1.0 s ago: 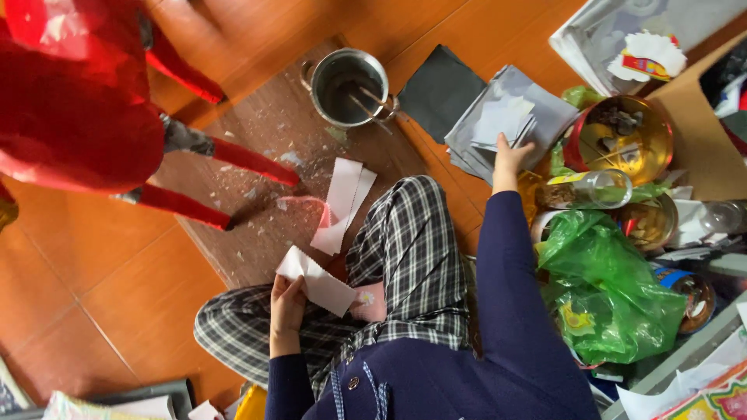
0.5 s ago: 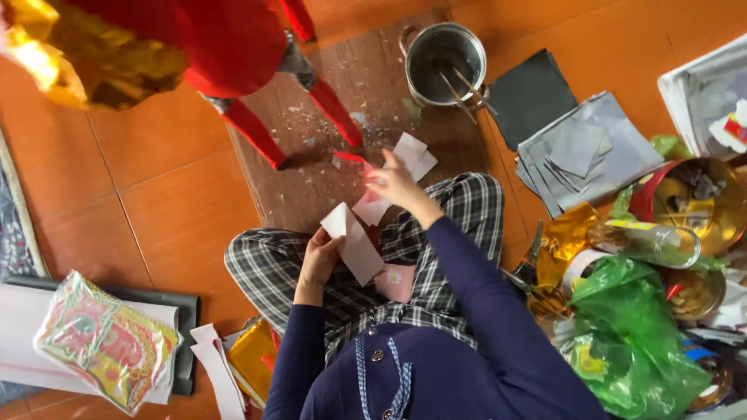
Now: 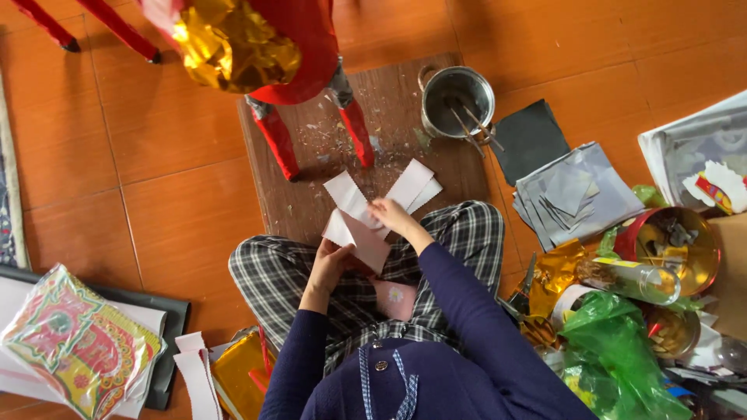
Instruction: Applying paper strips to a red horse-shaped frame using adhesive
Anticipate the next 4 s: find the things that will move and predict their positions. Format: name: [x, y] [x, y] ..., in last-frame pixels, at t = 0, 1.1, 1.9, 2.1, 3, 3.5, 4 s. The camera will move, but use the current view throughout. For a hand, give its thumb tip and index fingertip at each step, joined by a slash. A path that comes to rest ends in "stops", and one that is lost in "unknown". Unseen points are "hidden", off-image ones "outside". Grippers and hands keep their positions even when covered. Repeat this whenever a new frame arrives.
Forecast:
white paper strip: [360, 241] [359, 210] [348, 203] [350, 208] [355, 205] [351, 205] [351, 211]
white paper strip: [351, 199] [440, 186] [436, 180] stops
thin glue applicator stick: [467, 131] [467, 131] [444, 157] [439, 149] [362, 226] [387, 251] [349, 199]
left hand: [351, 243]/[343, 228] [367, 225]/[339, 223] [351, 223]/[345, 212] [350, 220]/[346, 211] [357, 224]/[356, 222] [347, 222]/[346, 224] [348, 225]/[347, 226]
right hand: [369, 207]/[367, 211] [459, 170]/[463, 160] [445, 169]/[443, 161] [446, 178]/[438, 178] [385, 246]/[378, 236] [405, 269]/[399, 261] [374, 227]/[364, 215]

